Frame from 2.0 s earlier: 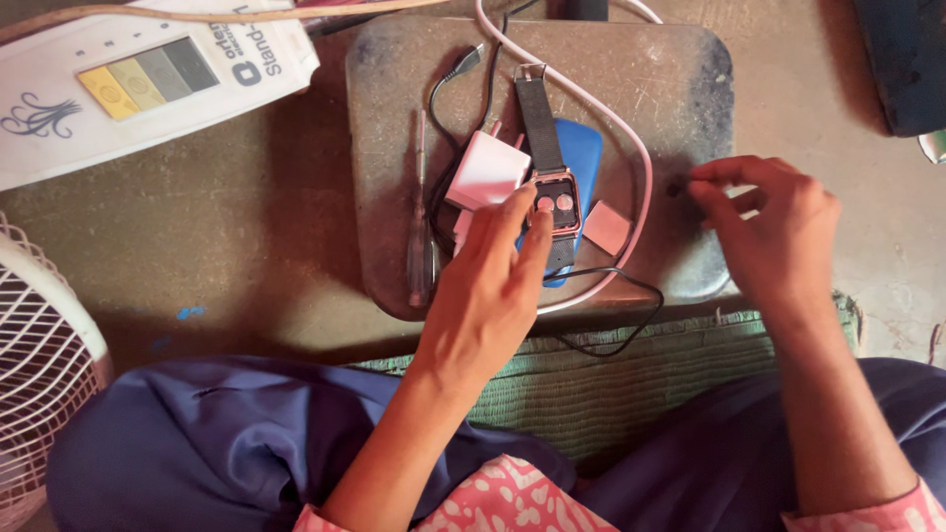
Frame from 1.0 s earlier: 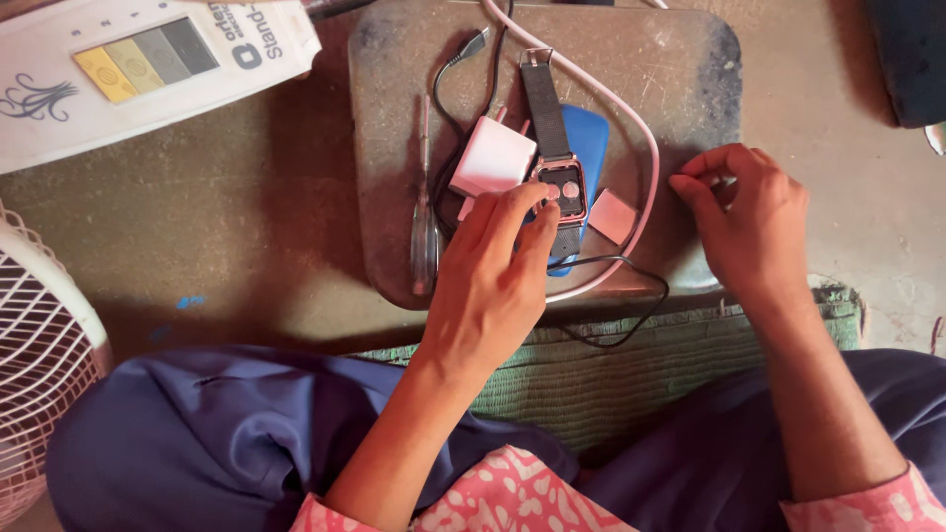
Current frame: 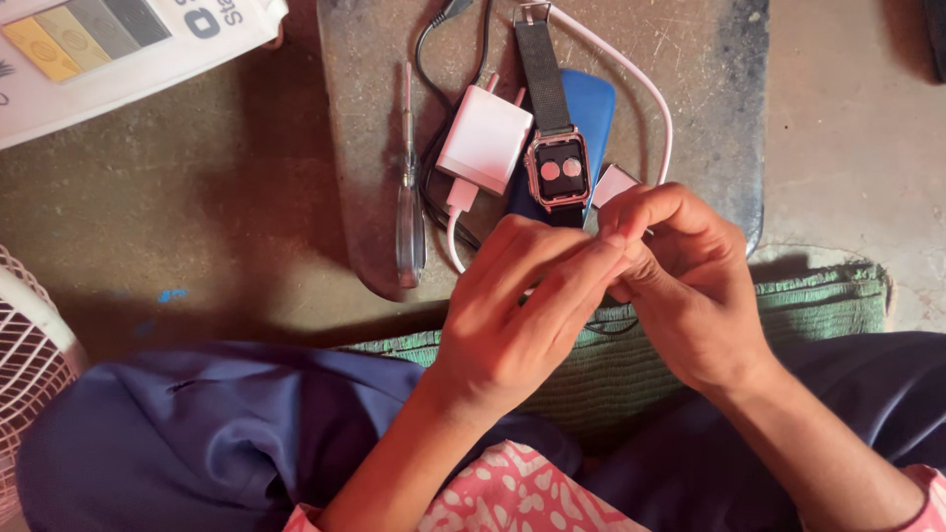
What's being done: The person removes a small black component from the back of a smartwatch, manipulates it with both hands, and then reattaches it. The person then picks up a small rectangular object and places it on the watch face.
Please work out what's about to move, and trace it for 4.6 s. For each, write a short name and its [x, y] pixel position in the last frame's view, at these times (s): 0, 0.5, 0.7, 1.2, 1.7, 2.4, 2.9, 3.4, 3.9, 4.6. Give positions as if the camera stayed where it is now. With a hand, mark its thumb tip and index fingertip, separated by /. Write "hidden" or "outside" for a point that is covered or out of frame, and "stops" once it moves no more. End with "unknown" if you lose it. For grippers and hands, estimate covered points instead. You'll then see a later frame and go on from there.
small black component: [616, 241] [615, 243] [604, 242] [614, 171] [579, 169] hidden hidden hidden hidden hidden
pink rectangular watch cover: [615, 188] [615, 188] [615, 188] [615, 188] [615, 188] [615, 188] [615, 188] [615, 188] [615, 188] [632, 203]
left hand: [613, 259]/[617, 227] [600, 272]/[597, 244] [598, 278]/[596, 262] [541, 229]/[554, 181] [546, 231]/[549, 182] [551, 235]/[548, 192] [554, 233]/[554, 197] [534, 223]/[521, 182] [539, 244]/[560, 166] [537, 243]/[559, 171]
right hand: [622, 245]/[621, 245] [647, 224]/[612, 234] [630, 241]/[609, 239] [636, 171]/[629, 170] [595, 174]/[595, 166] [596, 189]/[586, 168] [591, 207]/[572, 184] [618, 213]/[566, 177] [669, 165]/[661, 138] [612, 215]/[642, 178]

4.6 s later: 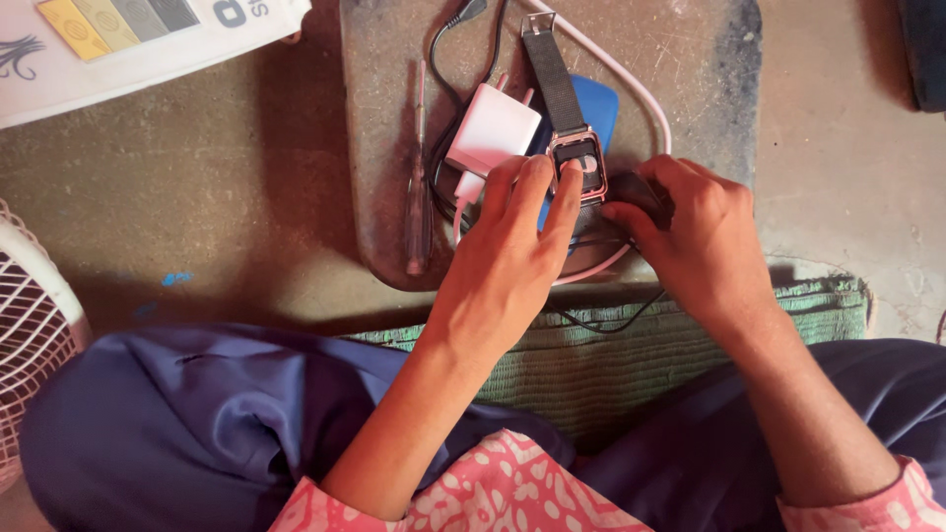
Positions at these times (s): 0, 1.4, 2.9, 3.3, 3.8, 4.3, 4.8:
pink rectangular watch cover: [633, 195] [608, 221] [596, 172] [598, 173] [597, 175] [590, 180] [588, 180]
left hand: [541, 233]/[565, 165] [587, 223]/[586, 185] [552, 231]/[562, 179] [553, 230]/[566, 182] [561, 221]/[551, 164] [573, 229]/[557, 170] [573, 230]/[556, 174]
right hand: [611, 210]/[640, 175] [618, 216]/[614, 212] [590, 216]/[608, 129] [608, 203]/[617, 125] [620, 190]/[621, 130] [610, 193]/[619, 143] [618, 196]/[615, 143]

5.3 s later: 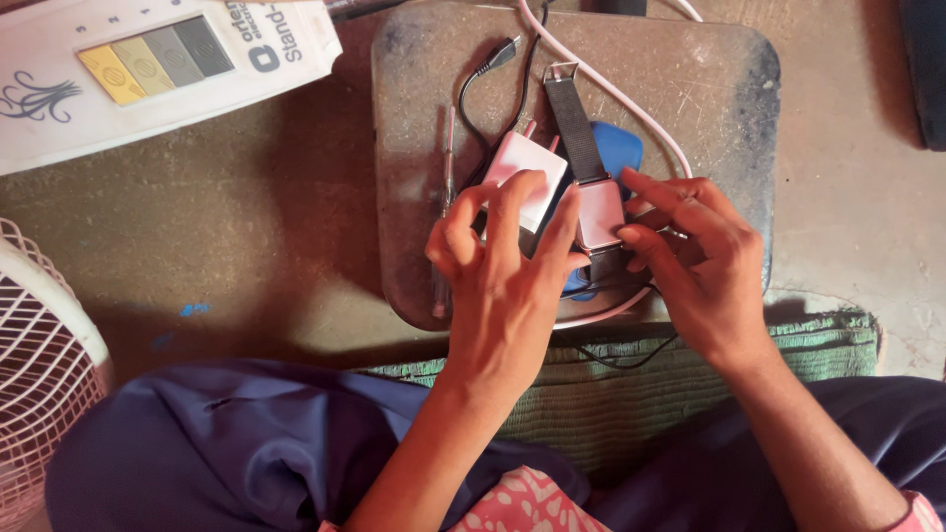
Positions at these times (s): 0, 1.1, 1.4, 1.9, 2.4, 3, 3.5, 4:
left hand: [580, 263]/[578, 198] [586, 260]/[583, 210] [583, 253]/[581, 223] [583, 253]/[582, 226] [588, 260]/[584, 200] [578, 263]/[590, 193] [593, 263]/[586, 215] [593, 272]/[590, 211]
right hand: [624, 232]/[626, 175] [622, 241]/[620, 194] [619, 240]/[620, 190] [624, 243]/[613, 210] [631, 239]/[618, 189] [625, 239]/[620, 191] [623, 238]/[620, 203] [613, 253]/[629, 201]

